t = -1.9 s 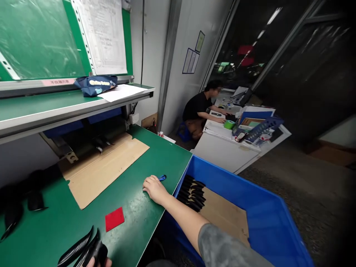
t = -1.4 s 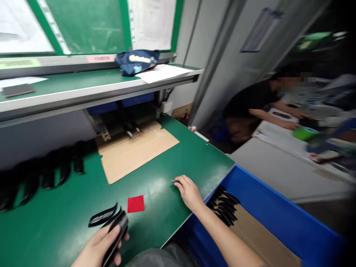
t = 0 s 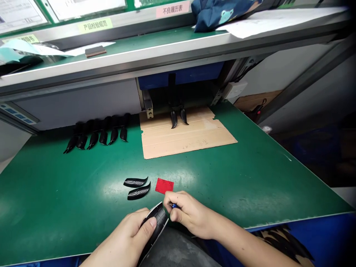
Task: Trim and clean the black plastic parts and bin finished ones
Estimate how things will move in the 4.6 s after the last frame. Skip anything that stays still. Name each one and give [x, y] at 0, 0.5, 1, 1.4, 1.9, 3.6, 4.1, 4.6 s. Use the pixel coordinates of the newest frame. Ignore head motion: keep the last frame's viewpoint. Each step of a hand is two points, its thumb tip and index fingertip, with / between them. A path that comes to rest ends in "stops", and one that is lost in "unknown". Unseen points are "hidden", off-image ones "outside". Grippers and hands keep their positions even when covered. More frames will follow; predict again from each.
blue utility knife: [175, 206] [147, 212] [122, 218] [170, 193] [179, 193] outside outside outside
pair of curved black plastic parts: [154, 228] [131, 226] [110, 224] [128, 228] [135, 227] outside outside hidden

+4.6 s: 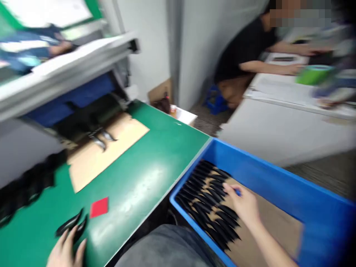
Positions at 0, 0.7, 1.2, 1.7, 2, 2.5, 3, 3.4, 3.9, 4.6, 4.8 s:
blue utility knife: [237, 191] [55, 257] outside outside [8, 241] outside outside outside outside [5, 261] [13, 239]
curved black plastic part: [69, 224] [75, 215] [40, 263] outside outside outside outside outside outside [71, 254] [68, 223]
curved black plastic part: [81, 228] [80, 219] [36, 266] outside outside outside outside outside outside [63, 255] [65, 254]
right hand: [222, 184]/[224, 189] [37, 265]/[49, 264] outside outside outside outside outside outside outside outside outside/[5, 246]

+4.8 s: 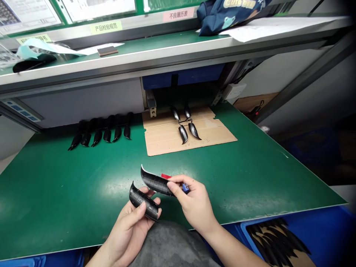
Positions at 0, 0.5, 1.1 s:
blue utility knife: [184, 188] [168, 203] [194, 195]
curved black plastic part: [156, 182] [135, 189] [135, 194]
curved black plastic part: [144, 202] [135, 208] [135, 214]
left hand: [143, 200]/[148, 191] [138, 213]/[135, 191] [141, 221]/[136, 200]
right hand: [169, 183]/[168, 186] [156, 220]/[158, 197] [152, 220]/[163, 212]

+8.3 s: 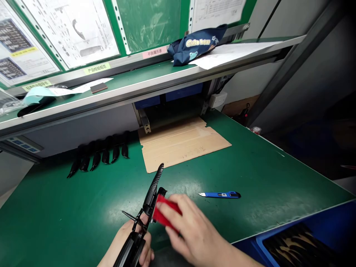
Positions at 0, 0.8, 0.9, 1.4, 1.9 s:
red sanding pad: [165, 211] [172, 204] [170, 209] [179, 203] [170, 211]
right hand: [172, 223]/[158, 204] [180, 211]/[165, 192] [181, 215]/[163, 199] [193, 207]/[173, 202] [180, 199]/[173, 190]

